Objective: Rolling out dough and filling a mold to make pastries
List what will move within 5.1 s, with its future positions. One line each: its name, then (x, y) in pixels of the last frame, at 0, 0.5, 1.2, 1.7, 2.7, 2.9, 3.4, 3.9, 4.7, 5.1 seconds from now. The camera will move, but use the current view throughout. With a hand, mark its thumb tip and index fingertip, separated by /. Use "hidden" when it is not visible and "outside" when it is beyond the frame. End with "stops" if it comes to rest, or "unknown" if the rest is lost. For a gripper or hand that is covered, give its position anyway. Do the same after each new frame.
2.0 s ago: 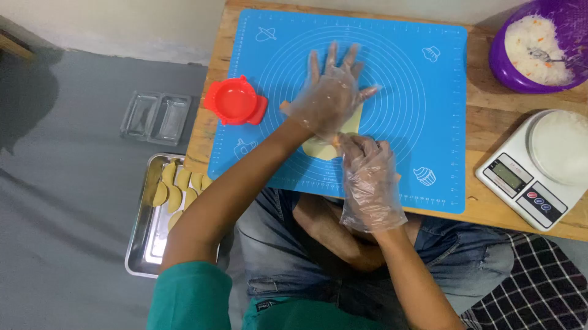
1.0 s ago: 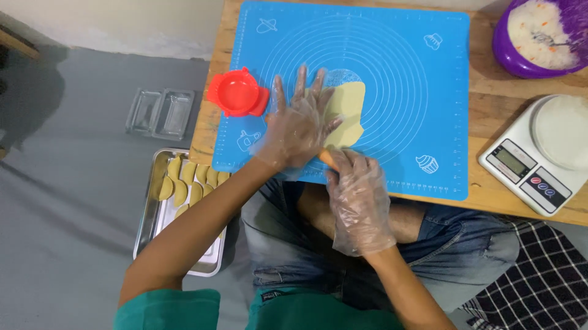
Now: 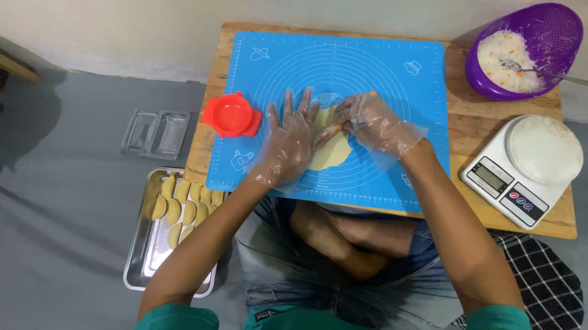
wooden rolling pin: (326, 134) (344, 136) (349, 153) (369, 174) (347, 153) (351, 155) (363, 153) (373, 144) (328, 135) (327, 129)
left hand: (333, 132)/(317, 103) (354, 160)/(333, 117) (374, 183)/(352, 136) (390, 237)/(396, 213) (380, 113)/(375, 90) (387, 116)/(385, 94) (405, 113)/(404, 85) (410, 88)/(429, 68) (318, 110)/(298, 90) (320, 95)/(301, 73)
right hand: (341, 106)/(339, 116) (344, 83)/(324, 88) (336, 114)/(329, 90) (388, 168)/(370, 146) (351, 175)/(356, 161) (352, 171)/(363, 162) (368, 165)/(378, 154) (379, 165)/(386, 146) (342, 134)/(342, 126) (333, 97)/(343, 75)

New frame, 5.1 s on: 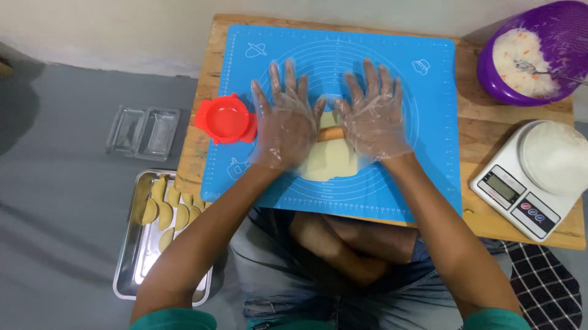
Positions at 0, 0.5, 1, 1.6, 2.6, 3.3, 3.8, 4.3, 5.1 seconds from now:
wooden rolling pin: (331, 134) (323, 112) (316, 104) (326, 116) (339, 152) (343, 171) (344, 183) (348, 201) (398, 91)
left hand: (325, 99)/(304, 73) (305, 54)/(281, 32) (299, 32)/(278, 22) (316, 78)/(295, 50) (335, 153)/(315, 126) (341, 199)/(328, 161) (343, 220)/(333, 179) (326, 251)/(331, 233) (260, 134)/(245, 103)
right hand: (337, 99)/(348, 74) (329, 55)/(336, 44) (342, 40)/(343, 37) (336, 91)/(335, 64) (358, 163)/(347, 136) (368, 198)/(358, 170) (364, 211)/(359, 180) (372, 204)/(356, 188) (408, 104)/(413, 100)

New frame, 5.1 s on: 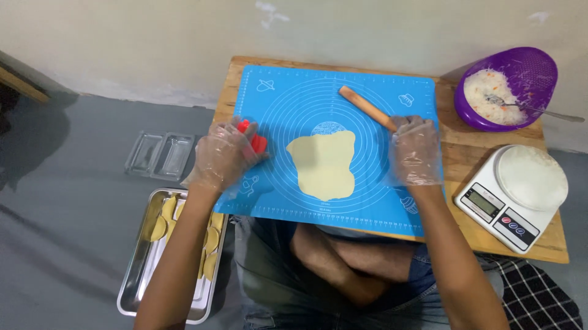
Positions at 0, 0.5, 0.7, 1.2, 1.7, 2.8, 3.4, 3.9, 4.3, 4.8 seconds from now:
pale yellow dough sheet: (323, 165) (323, 165) (323, 165) (325, 162) (330, 159) (333, 158) (333, 160) (330, 164) (332, 168) (345, 188)
red plastic pastry mold: (242, 141) (249, 139) (250, 137) (255, 129) (291, 121) (323, 106) stops
left hand: (268, 155)/(256, 129) (268, 139)/(257, 121) (268, 138)/(250, 123) (274, 130)/(262, 112) (314, 105)/(286, 90) (332, 111)/(317, 108) (315, 143)/(313, 137) (302, 148)/(303, 143) (299, 160)/(304, 158) (300, 201)/(312, 189)
right hand: (395, 132)/(399, 128) (350, 133)/(354, 136) (352, 129)/(359, 136) (355, 130)/(362, 135) (348, 133)/(349, 130) (349, 135)/(345, 129) (351, 140)/(350, 126) (351, 148)/(349, 131) (357, 156)/(356, 147) (379, 175)/(377, 171)

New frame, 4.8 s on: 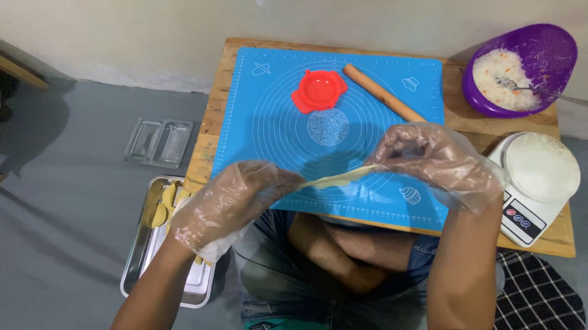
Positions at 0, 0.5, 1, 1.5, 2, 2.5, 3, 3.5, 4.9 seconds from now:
pale yellow dough sheet: (337, 179) (300, 98) (294, 41) (307, 52) (312, 60) (321, 83) (324, 100) (323, 120) (336, 105)
left hand: (291, 192)/(303, 179) (262, 100)/(272, 94) (266, 38)/(270, 32) (287, 49)/(289, 45) (293, 64)/(293, 58) (301, 111)/(302, 112) (299, 129)/(300, 126) (293, 144)/(293, 145) (310, 100)/(315, 87)
right hand: (375, 164)/(373, 160) (353, 69)/(351, 58) (331, 11)/(334, 6) (343, 29)/(347, 24) (348, 40)/(350, 36) (352, 81)/(348, 70) (354, 113)/(347, 104) (354, 134)/(350, 129) (387, 84)/(396, 56)

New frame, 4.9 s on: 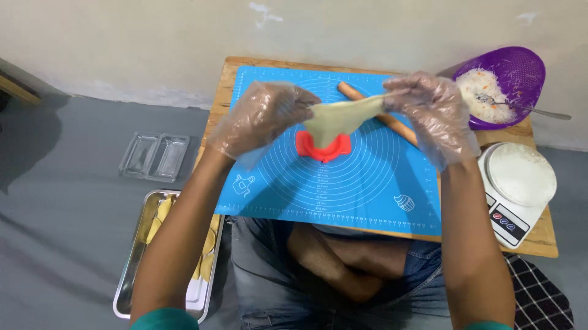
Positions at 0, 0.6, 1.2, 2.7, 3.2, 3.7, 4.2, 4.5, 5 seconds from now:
pale yellow dough sheet: (336, 119) (326, 139) stops
left hand: (314, 114)/(318, 103) (298, 130)/(301, 126) (303, 124)/(303, 117) (310, 153)/(305, 156) (311, 148)/(305, 150) (307, 146)/(301, 147) stops
right hand: (382, 100)/(389, 75) (359, 122)/(361, 108) (348, 113)/(345, 107) (344, 146)/(347, 141) (344, 148)/(347, 142) (347, 144)/(349, 142) (345, 144)/(346, 142) (344, 144)/(348, 139) (341, 144)/(349, 137)

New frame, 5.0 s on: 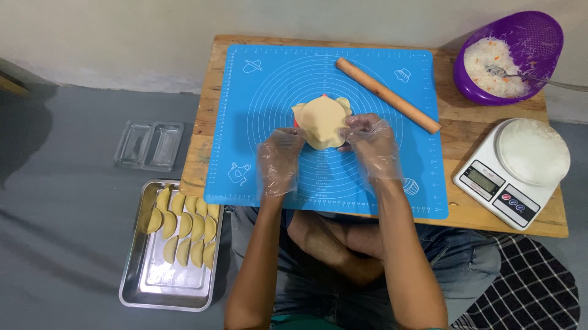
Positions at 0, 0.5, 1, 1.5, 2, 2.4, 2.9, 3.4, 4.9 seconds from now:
pale yellow dough sheet: (322, 121) (323, 122) (322, 125) (324, 127) (322, 127) (321, 123) (321, 123) (328, 127) (359, 219)
red plastic pastry mold: (322, 119) (322, 119) (322, 119) (322, 119) (322, 126) (320, 123) (318, 124) (324, 129) (369, 236)
left hand: (303, 133)/(296, 135) (302, 130)/(294, 123) (298, 139)/(292, 131) (298, 141)/(296, 141) (293, 137)/(292, 136) (292, 136)/(293, 134) (291, 143)/(293, 135) (277, 148)/(290, 141) (312, 196)/(360, 189)
right hand: (339, 129)/(347, 121) (341, 131)/(352, 124) (341, 137)/(352, 128) (350, 139)/(353, 139) (354, 129)/(350, 136) (353, 124)/(351, 126) (350, 121)/(347, 124) (357, 122)/(367, 120) (357, 254)/(362, 211)

